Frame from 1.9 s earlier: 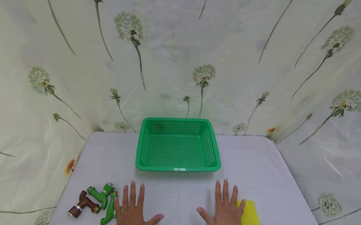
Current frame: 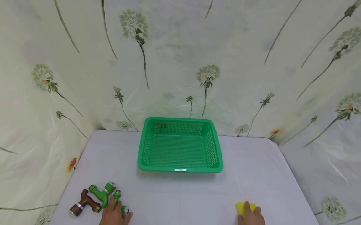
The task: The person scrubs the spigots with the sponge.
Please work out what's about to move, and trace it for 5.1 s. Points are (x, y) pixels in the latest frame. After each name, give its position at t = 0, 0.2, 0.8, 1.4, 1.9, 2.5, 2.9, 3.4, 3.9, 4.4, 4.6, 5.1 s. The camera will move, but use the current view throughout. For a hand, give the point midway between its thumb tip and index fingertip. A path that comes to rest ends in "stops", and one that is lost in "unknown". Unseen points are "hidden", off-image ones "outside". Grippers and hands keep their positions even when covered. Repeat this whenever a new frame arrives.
green spigot: (117, 204) (118, 204) (128, 200) (157, 200) (166, 198) (171, 200) (169, 200) (172, 202) (171, 198) (172, 197) (172, 196) (175, 197)
yellow sponge: (244, 209) (244, 210) (229, 209) (197, 200) (177, 204) (188, 199) (181, 201) (196, 195) (185, 200) (186, 201) (184, 202) (191, 199)
left hand: (135, 206) (135, 207) (144, 202) (167, 196) (175, 192) (174, 190) (177, 191) (177, 192) (176, 188) (178, 187) (176, 187) (179, 189)
right hand: (248, 207) (249, 208) (233, 207) (200, 193) (182, 203) (192, 196) (184, 201) (198, 192) (189, 201) (191, 199) (189, 202) (198, 190)

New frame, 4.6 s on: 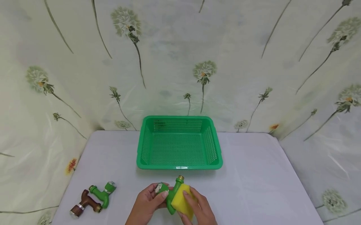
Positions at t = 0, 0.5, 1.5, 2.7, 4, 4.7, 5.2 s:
green spigot: (170, 194) (174, 195) (175, 196) (168, 188) (169, 192) (168, 186) (169, 189)
yellow sponge: (183, 200) (190, 197) (188, 203) (181, 211) (192, 200) (176, 205) (183, 202)
left hand: (175, 185) (178, 187) (178, 189) (175, 185) (179, 192) (177, 188) (179, 190)
right hand: (188, 199) (197, 188) (192, 190) (188, 202) (197, 190) (181, 203) (189, 198)

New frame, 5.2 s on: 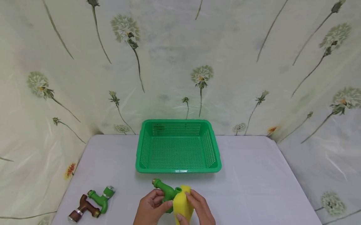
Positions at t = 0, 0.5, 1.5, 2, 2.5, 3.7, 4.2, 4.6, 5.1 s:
green spigot: (168, 193) (167, 189) (172, 191) (170, 193) (173, 192) (177, 209) stops
yellow sponge: (182, 205) (181, 206) (180, 211) (186, 205) (182, 206) (193, 197) (190, 196) (190, 196) (195, 194)
left hand: (178, 193) (176, 189) (180, 193) (179, 194) (183, 195) (187, 209) (187, 209) (187, 209) (188, 211)
right hand: (188, 201) (186, 202) (184, 206) (190, 198) (186, 201) (196, 193) (194, 192) (195, 192) (199, 190)

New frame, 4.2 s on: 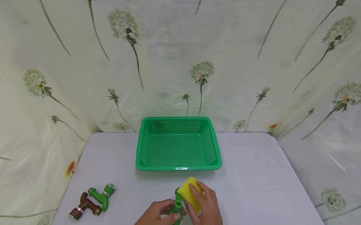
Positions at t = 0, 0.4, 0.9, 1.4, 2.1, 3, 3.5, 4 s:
green spigot: (177, 206) (177, 205) (178, 206) (172, 204) (172, 203) (168, 204) (167, 202) (165, 202)
yellow sponge: (190, 194) (191, 194) (196, 192) (194, 195) (193, 198) (194, 196) (191, 204) (189, 202)

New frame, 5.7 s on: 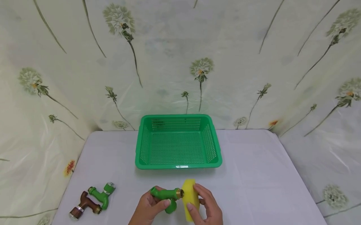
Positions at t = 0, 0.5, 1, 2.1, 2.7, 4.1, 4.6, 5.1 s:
green spigot: (168, 196) (162, 192) (162, 192) (167, 199) (166, 192) (163, 186) (160, 184) (158, 183)
yellow sponge: (191, 199) (190, 199) (189, 199) (198, 197) (192, 197) (177, 203) (179, 204) (180, 205)
left hand: (176, 193) (171, 189) (171, 189) (176, 195) (176, 190) (172, 184) (170, 182) (169, 183)
right hand: (196, 190) (195, 190) (195, 192) (201, 190) (197, 187) (181, 200) (183, 203) (182, 204)

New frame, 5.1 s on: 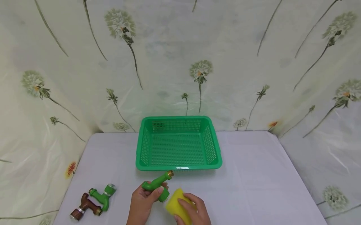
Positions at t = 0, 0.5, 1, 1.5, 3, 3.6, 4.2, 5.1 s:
yellow sponge: (180, 206) (176, 205) (181, 205) (178, 202) (174, 202) (179, 203) (187, 196) (178, 201)
right hand: (182, 205) (178, 206) (184, 205) (181, 203) (177, 200) (188, 191) (196, 185) (182, 200)

